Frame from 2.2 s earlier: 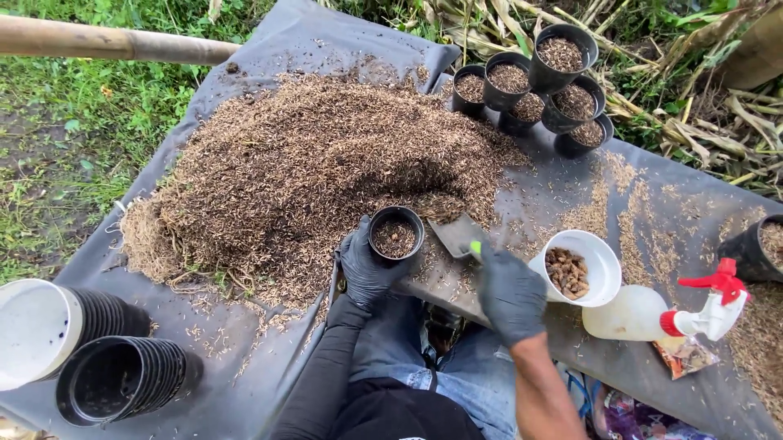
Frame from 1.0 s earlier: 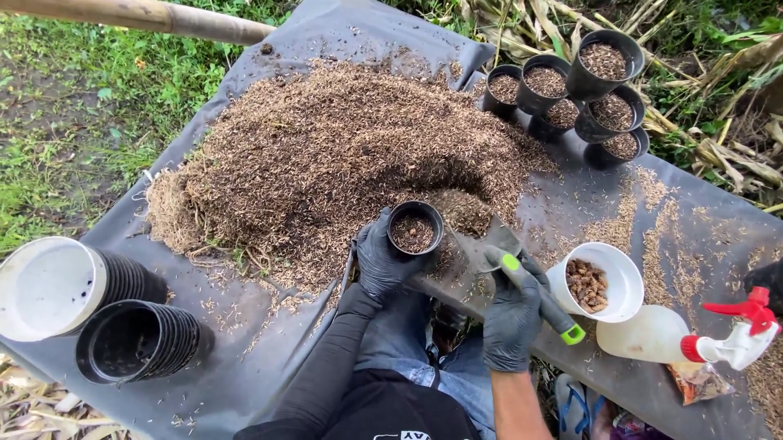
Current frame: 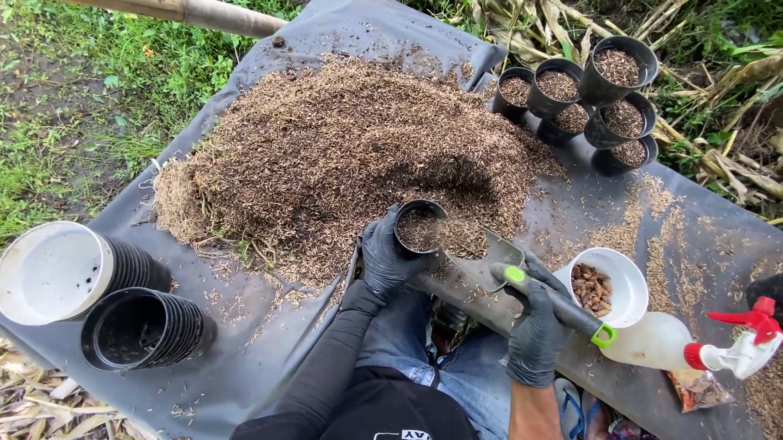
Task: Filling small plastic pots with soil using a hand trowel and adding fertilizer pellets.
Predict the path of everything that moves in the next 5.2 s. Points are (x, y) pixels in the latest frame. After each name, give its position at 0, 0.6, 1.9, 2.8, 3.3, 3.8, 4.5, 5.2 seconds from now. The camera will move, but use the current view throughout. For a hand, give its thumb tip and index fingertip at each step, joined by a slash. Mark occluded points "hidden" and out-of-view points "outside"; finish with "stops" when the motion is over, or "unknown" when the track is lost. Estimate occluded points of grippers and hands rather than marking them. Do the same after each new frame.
hand trowel with grey and green handle: (513, 274) (499, 266) (496, 271) (503, 248) (514, 263) (491, 270) (509, 285) (512, 282)
right hand: (522, 276)/(521, 266) (516, 271)/(505, 265) (501, 281)/(504, 271) (510, 249)/(514, 245) (520, 275)/(532, 264) (509, 278)/(511, 269) (525, 294)/(529, 282) (526, 285)/(526, 281)

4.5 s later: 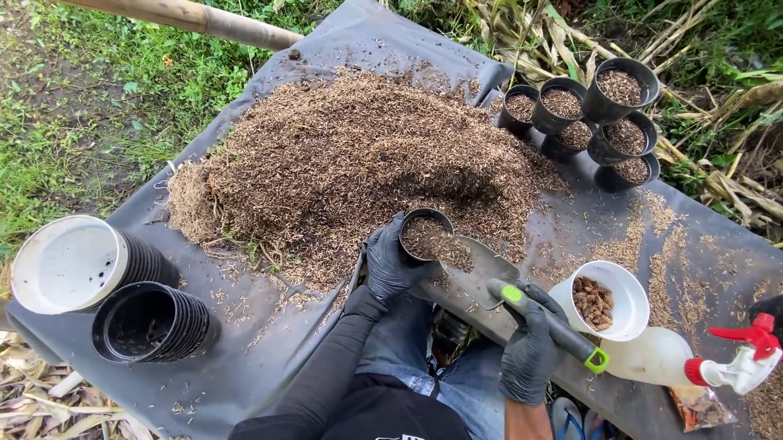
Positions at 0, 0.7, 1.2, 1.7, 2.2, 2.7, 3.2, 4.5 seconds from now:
hand trowel with grey and green handle: (510, 292) (513, 289) (492, 277) (507, 271) (492, 249) (515, 271) (501, 266) (500, 265)
right hand: (526, 302)/(530, 290) (527, 293)/(527, 289) (489, 293)/(506, 277) (515, 284)/(523, 271) (497, 248)/(504, 247) (536, 278)/(540, 274) (515, 266)/(520, 265) (521, 265)/(525, 262)

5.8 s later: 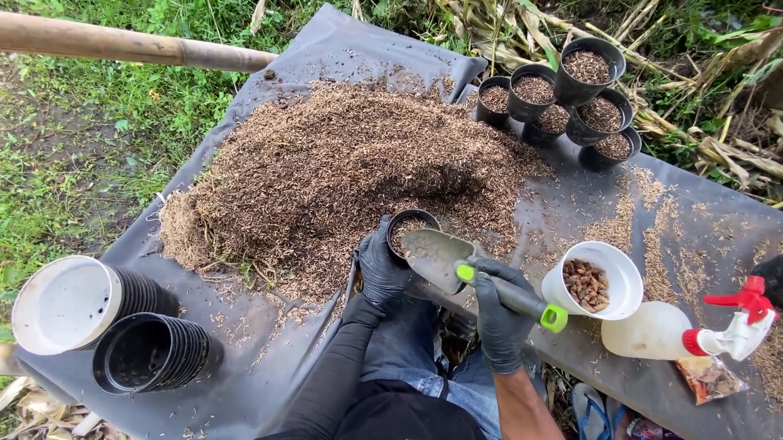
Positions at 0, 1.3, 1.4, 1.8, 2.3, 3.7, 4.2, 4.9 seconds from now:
hand trowel with grey and green handle: (466, 271) (504, 249) (510, 253) (506, 265) (485, 259) (489, 267) (504, 262) (503, 263)
right hand: (479, 272)/(479, 266) (511, 252)/(513, 249) (517, 254)/(520, 252) (521, 266)/(525, 262) (507, 256)/(511, 254) (497, 271)/(506, 258) (498, 255)/(510, 256) (535, 263)/(532, 260)

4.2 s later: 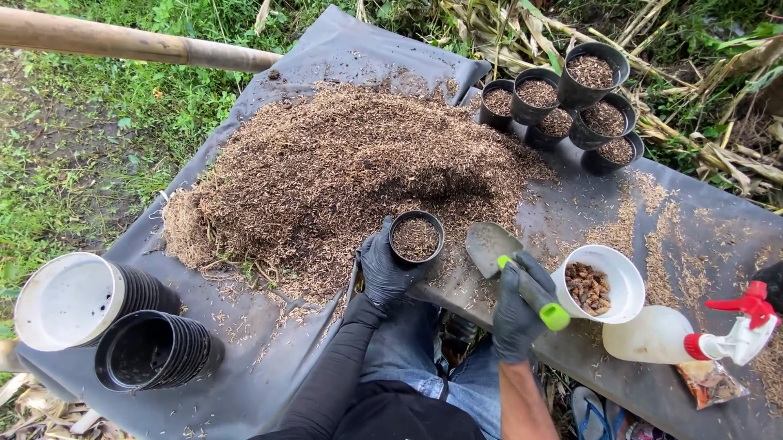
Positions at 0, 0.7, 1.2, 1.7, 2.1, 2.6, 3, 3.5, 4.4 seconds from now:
hand trowel with grey and green handle: (505, 264) (504, 265) (489, 261) (504, 265) (478, 270) (465, 268) (493, 262) (486, 250) (493, 275)
right hand: (500, 257)/(512, 258) (536, 265)/(533, 262) (518, 256)/(518, 256) (529, 262)/(531, 260) (480, 275)/(491, 268) (467, 265)/(477, 260) (493, 265)/(502, 263) (500, 247)/(500, 248) (504, 278)/(512, 279)

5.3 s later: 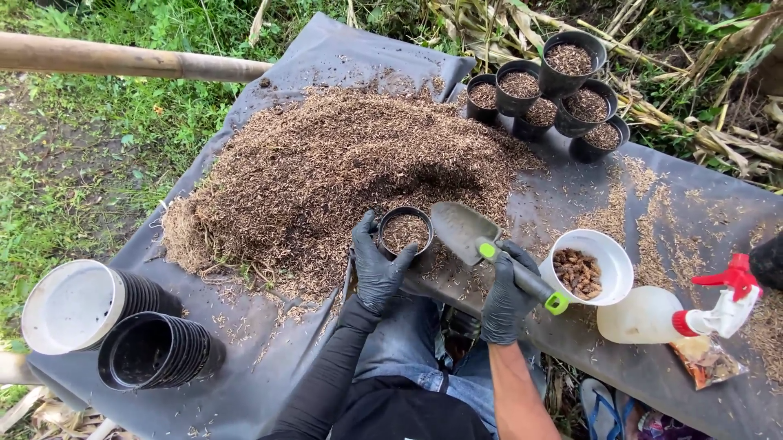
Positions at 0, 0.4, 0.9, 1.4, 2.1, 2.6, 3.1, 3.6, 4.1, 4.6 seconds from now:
small black plastic pot: (404, 233) (416, 235) (416, 235) (416, 235) (416, 235) (422, 224) stops
hand trowel with grey and green handle: (487, 251) (492, 252) (498, 254) (502, 254) (501, 257) (503, 263) (503, 260) (498, 260) (492, 260) (486, 247)
left hand: (414, 245)/(367, 210) (385, 226)/(378, 206) (401, 208)/(399, 189) (420, 206)/(413, 194) (424, 207)/(418, 193) (396, 216)/(397, 186) (417, 242)/(388, 213) (407, 236)/(371, 207) (417, 247)/(371, 216) (441, 245)/(400, 191)
right hand: (497, 250)/(507, 242) (505, 249)/(513, 243) (508, 253)/(516, 247) (512, 253)/(520, 248) (511, 256)/(520, 251) (516, 260)/(525, 254) (514, 259)/(520, 252) (509, 257)/(513, 252) (503, 248)/(508, 251) (496, 283)/(476, 271)

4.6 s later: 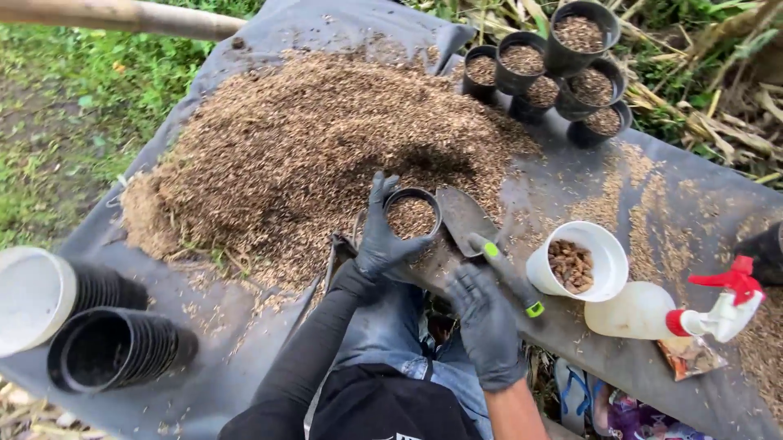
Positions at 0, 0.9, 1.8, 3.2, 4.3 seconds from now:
left hand: (431, 237)/(389, 178) (430, 247)/(377, 168) (421, 240)/(382, 175) (469, 358)/(469, 352) (451, 226)/(405, 170)
right hand: (488, 279)/(467, 265) (454, 250)/(480, 216) stops

